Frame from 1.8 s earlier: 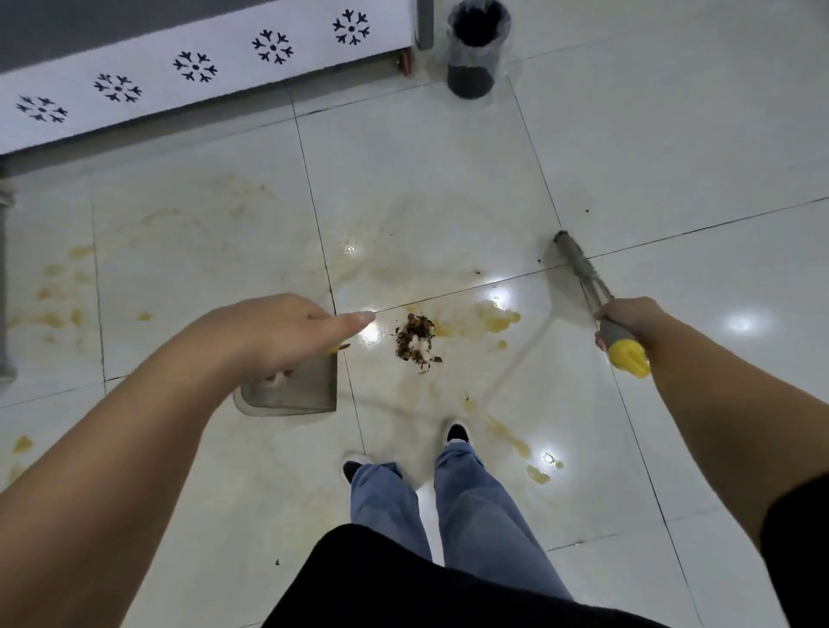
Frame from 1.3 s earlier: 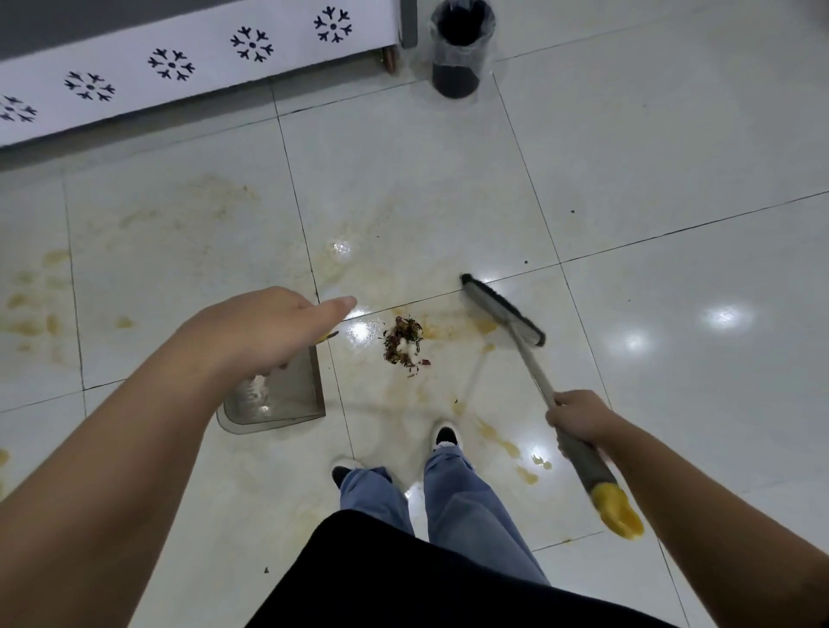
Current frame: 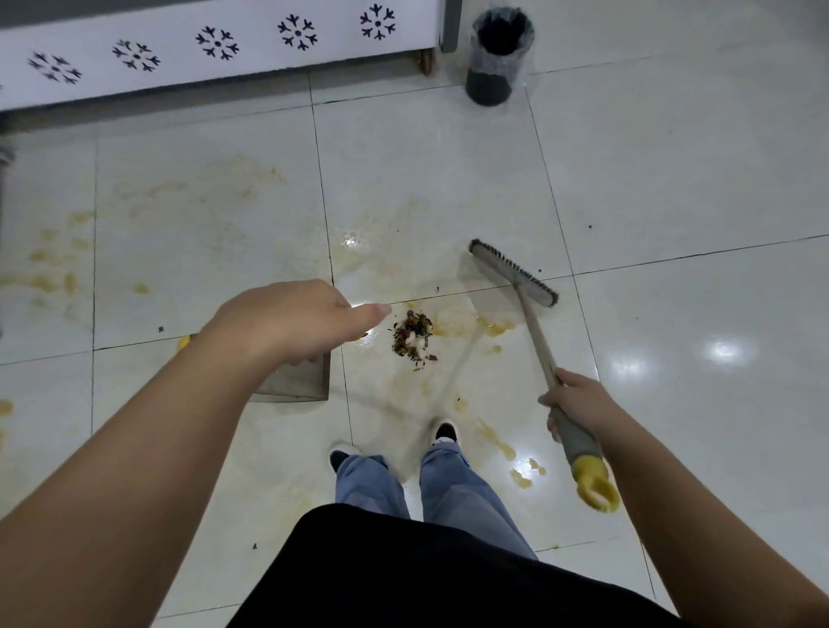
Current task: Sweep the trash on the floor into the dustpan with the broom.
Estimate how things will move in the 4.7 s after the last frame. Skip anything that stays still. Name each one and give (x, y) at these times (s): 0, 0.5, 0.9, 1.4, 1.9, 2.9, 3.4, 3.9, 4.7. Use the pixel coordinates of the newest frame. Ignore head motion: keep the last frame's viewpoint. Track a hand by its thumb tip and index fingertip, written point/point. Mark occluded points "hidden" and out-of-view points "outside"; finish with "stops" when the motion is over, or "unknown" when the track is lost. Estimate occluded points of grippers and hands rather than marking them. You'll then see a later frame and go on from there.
grey broom with yellow handle end: (538, 339) (488, 320) (557, 301) (658, 208) (582, 269) (464, 327) (482, 268) (516, 221) (629, 239)
long-handled grey dustpan: (293, 378) (263, 379) (274, 340) (396, 279) (356, 265) (267, 337) (238, 389) (385, 442) outside
left hand: (386, 302)/(331, 345) (363, 295)/(313, 340) (381, 219)/(319, 287) (414, 192)/(416, 255) (432, 191)/(417, 269) (332, 291)/(330, 375) (321, 439)/(292, 461) (466, 421)/(465, 436) outside
right hand: (545, 402)/(541, 379) (496, 366)/(504, 363) (568, 341)/(576, 341) (654, 243)/(661, 242) (594, 313)/(598, 312) (493, 360)/(495, 354) (519, 300)/(523, 296) (546, 209)/(558, 196) (650, 218)/(667, 205)

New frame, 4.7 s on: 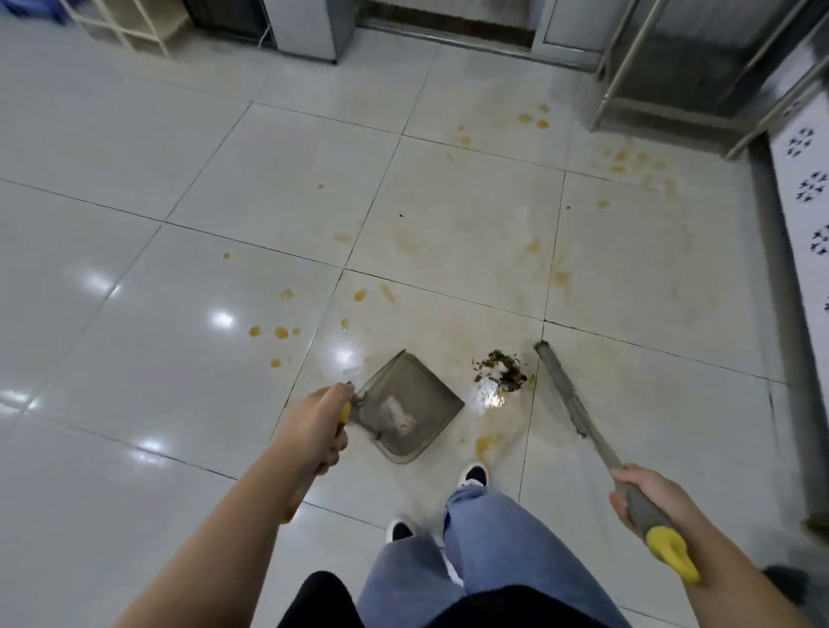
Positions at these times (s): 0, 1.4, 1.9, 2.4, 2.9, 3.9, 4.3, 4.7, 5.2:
grey broom with yellow handle end: (596, 438) (534, 229) (522, 231) (530, 176) (520, 103) (508, 135) (490, 129) (501, 168) (507, 157)
long-handled grey dustpan: (404, 407) (483, 339) (495, 340) (521, 267) (493, 137) (480, 148) (467, 144) (468, 148) (481, 164)
left hand: (349, 389)/(359, 406) (393, 408)/(328, 453) (404, 379)/(397, 400) (398, 177)/(373, 191) (445, 117)/(417, 119) (409, 130)/(406, 137) (409, 124)/(404, 134) (417, 131)/(414, 155) (421, 144)/(419, 163)
right hand: (611, 475)/(625, 478) (570, 231)/(559, 227) (548, 229)/(548, 221) (566, 176)/(553, 174) (532, 111)/(522, 110) (548, 130)/(528, 129) (509, 147)/(507, 139) (561, 177)/(530, 177) (567, 165)/(535, 163)

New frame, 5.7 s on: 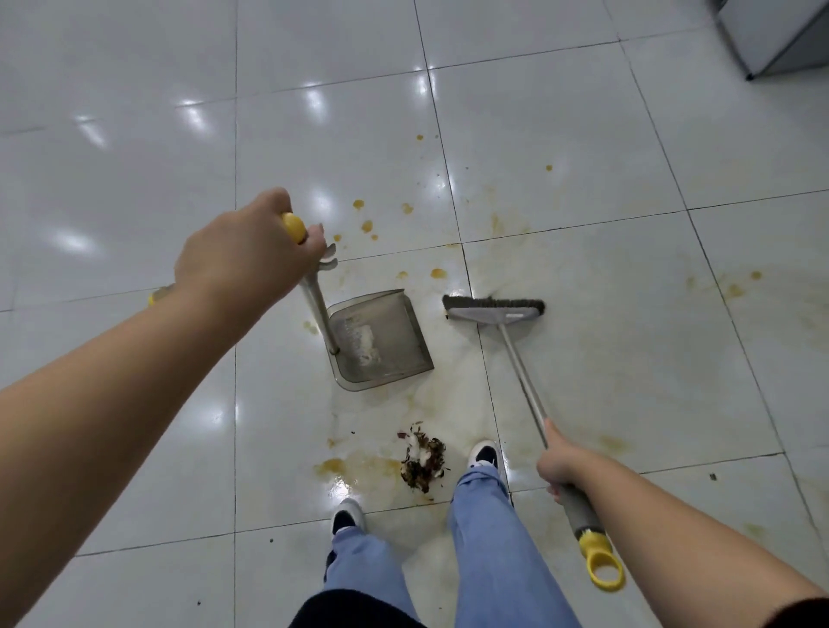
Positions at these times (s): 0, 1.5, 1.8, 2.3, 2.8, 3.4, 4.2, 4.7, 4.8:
grey broom with yellow handle end: (525, 382) (470, 574) (457, 531) outside outside (256, 626) outside outside outside
long-handled grey dustpan: (377, 339) (255, 472) (253, 484) (157, 506) outside outside outside outside outside
left hand: (315, 220)/(282, 225) (179, 331)/(140, 325) (136, 390)/(84, 397) (27, 377)/outside outside outside outside (37, 581)/outside (52, 580)/(2, 575)
right hand: (551, 458)/(545, 413) outside/(495, 607) outside/(474, 559) outside outside outside outside outside outside

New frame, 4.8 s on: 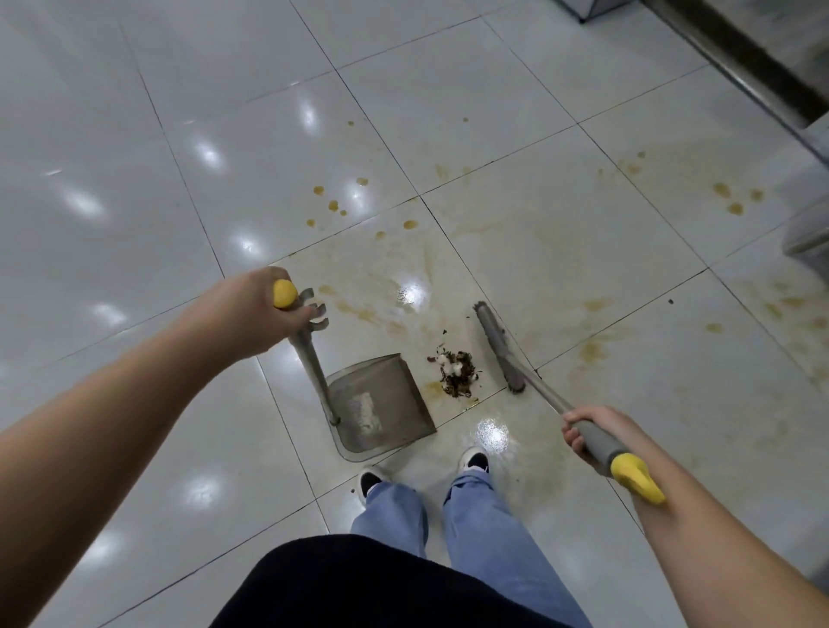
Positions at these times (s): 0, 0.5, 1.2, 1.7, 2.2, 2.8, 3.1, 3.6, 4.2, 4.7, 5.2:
grey broom with yellow handle end: (541, 386) (540, 358) (517, 367) (482, 385) (417, 424) (488, 401) (468, 394) (451, 415) (404, 427) (437, 395) (401, 413)
long-handled grey dustpan: (377, 407) (399, 359) (379, 365) (351, 368) (340, 377) (321, 376) (315, 366) (293, 375) (283, 393) (272, 392) (280, 391)
pile of brown and white trash scraps: (456, 372) (456, 372) (456, 372) (456, 372) (398, 394) (376, 400) (375, 401) (361, 413) (362, 413) (350, 419) (353, 418)
left hand: (322, 305)/(288, 311) (356, 283)/(333, 285) (235, 369)/(233, 360) (252, 358)/(234, 357) (262, 349)/(237, 357) (259, 349)/(233, 362) (246, 348)/(229, 348) (213, 378)/(206, 375) (215, 394)/(204, 390) (226, 366)/(200, 376) (226, 358)/(205, 374)
right hand: (565, 422)/(566, 423) (533, 411)/(538, 396) (507, 400)/(512, 408) (500, 450)/(500, 444) (436, 494)/(432, 484) (516, 462)/(510, 447) (477, 442)/(477, 432) (443, 466)/(452, 440) (428, 492)/(447, 473) (457, 446)/(450, 437) (430, 462)/(452, 453)

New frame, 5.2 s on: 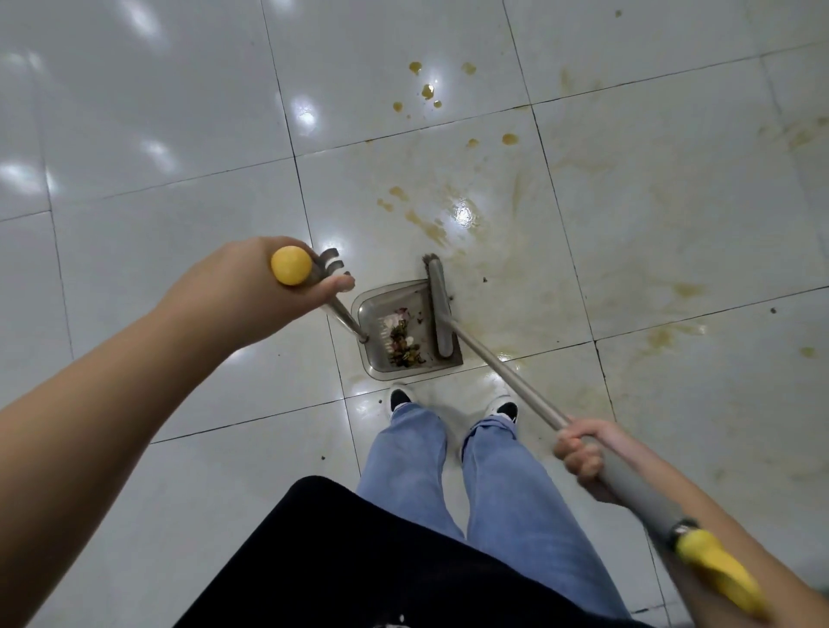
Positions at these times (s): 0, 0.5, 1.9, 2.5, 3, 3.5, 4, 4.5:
grey broom with yellow handle end: (516, 382) (558, 314) (555, 365) (593, 350) (554, 383) (599, 380) (703, 312) (623, 332)
long-handled grey dustpan: (404, 330) (405, 334) (489, 389) (437, 404) (436, 404) (441, 407) (487, 359) (546, 296)
pile of brown and white trash scraps: (403, 339) (406, 344) (440, 374) (415, 380) (415, 380) (420, 381) (435, 342) (469, 308)
left hand: (353, 274)/(322, 285) (337, 308)/(310, 312) (429, 303)/(401, 345) (360, 352)/(326, 391) (360, 349)/(330, 393) (375, 344)/(344, 377) (483, 261)/(432, 290) (548, 172)/(509, 192)
right hand: (545, 451)/(566, 445) (561, 365)/(555, 347) (566, 421)/(569, 422) (627, 398)/(601, 371) (598, 452)/(571, 407) (635, 443)/(613, 389) (703, 341)/(718, 336) (635, 390)/(612, 363)

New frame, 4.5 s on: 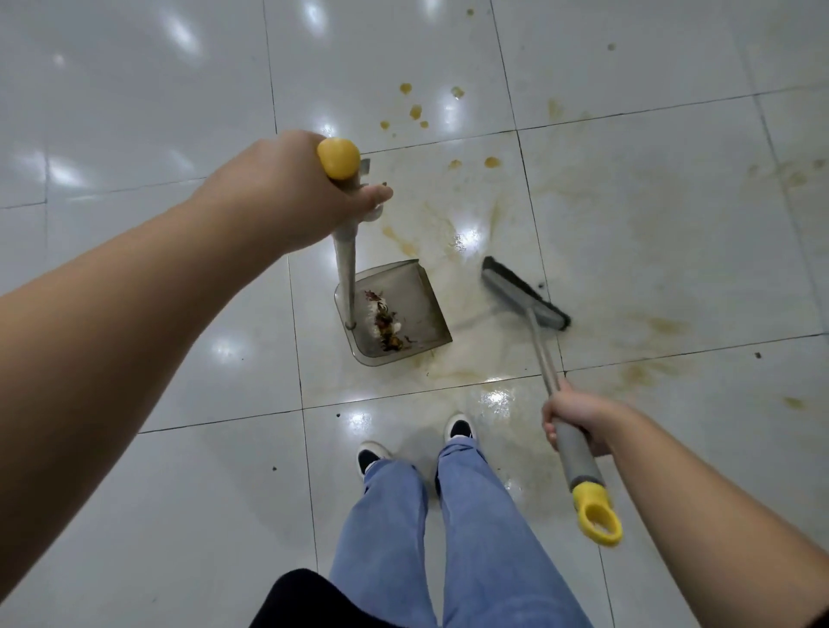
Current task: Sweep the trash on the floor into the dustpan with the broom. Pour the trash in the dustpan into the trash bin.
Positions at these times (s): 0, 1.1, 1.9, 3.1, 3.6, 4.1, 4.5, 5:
grey broom with yellow handle end: (545, 363) (447, 430) (496, 408) (154, 554) outside outside outside outside
long-handled grey dustpan: (392, 312) (285, 400) (259, 444) outside outside outside outside outside
pile of brown and white trash scraps: (386, 324) (282, 411) (254, 459) outside outside outside outside outside
left hand: (392, 182)/(345, 199) (274, 268)/(222, 305) (157, 377)/(124, 407) outside unknown
right hand: (548, 426)/(535, 394) (470, 492)/(449, 448) (519, 451)/(503, 407) (185, 567)/(175, 518) outside outside outside outside

